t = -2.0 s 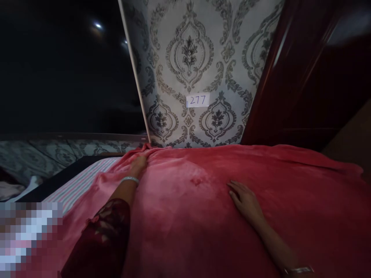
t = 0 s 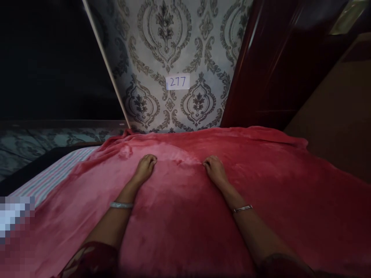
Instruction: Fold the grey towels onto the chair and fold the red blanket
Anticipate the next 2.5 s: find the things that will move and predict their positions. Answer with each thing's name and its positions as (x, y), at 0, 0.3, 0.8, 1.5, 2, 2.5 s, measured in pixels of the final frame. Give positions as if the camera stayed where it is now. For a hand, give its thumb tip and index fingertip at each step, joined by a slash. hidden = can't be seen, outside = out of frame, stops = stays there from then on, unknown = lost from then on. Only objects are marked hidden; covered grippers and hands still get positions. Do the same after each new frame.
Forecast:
left hand: (155, 161)/(156, 163) (153, 158)/(154, 161) (151, 157)/(154, 159) (140, 169)/(140, 166) (128, 159)/(128, 161) (130, 158)/(127, 163)
right hand: (205, 163)/(203, 165) (208, 159)/(205, 162) (203, 165)/(203, 164) (210, 161)/(209, 162) (209, 163)/(208, 163) (210, 165)/(211, 167)

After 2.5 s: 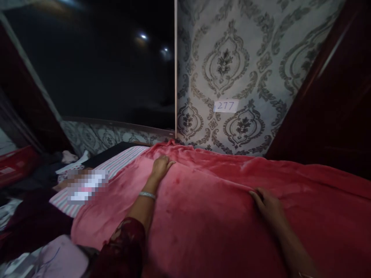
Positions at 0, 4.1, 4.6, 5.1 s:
red plush blanket: (212, 212) (218, 200) (219, 203) (220, 207)
right hand: (250, 190)/(250, 193) outside unknown

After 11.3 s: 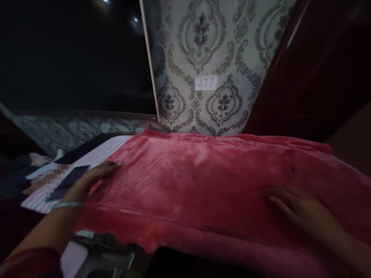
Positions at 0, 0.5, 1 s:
red plush blanket: hidden (198, 185) (189, 179)

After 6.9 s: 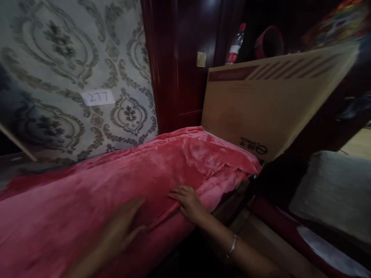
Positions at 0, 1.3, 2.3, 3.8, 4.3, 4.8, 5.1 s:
red plush blanket: (130, 193) (132, 197) (133, 196) (126, 201) (126, 197) (130, 206) (131, 206)
left hand: (147, 221)/(153, 200) (156, 214)/(162, 207) (158, 211)/(165, 201) (147, 210)/(156, 192) unknown
right hand: (181, 207)/(166, 196) (216, 169)/(220, 169) (229, 164)/(234, 169) (173, 178)/(174, 176) (92, 233)/(87, 229) (199, 169)/(197, 166) (195, 182)/(192, 173)

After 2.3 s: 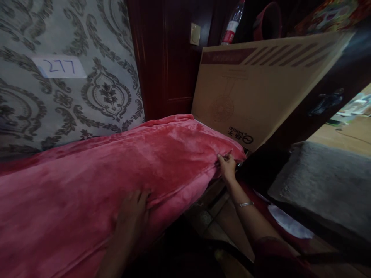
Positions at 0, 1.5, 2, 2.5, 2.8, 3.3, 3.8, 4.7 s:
red plush blanket: (113, 189) (103, 196) (102, 191) (106, 202) (110, 200) (110, 196) (106, 204) (114, 192)
left hand: (142, 203)/(149, 192) (129, 203)/(139, 183) unknown
right hand: (217, 153)/(221, 158) (158, 168)/(160, 166) (52, 240)/(47, 234) (187, 159)/(185, 155) (182, 171)/(180, 162) (144, 217)/(131, 211) (142, 218)/(128, 217) (207, 127)/(205, 126)

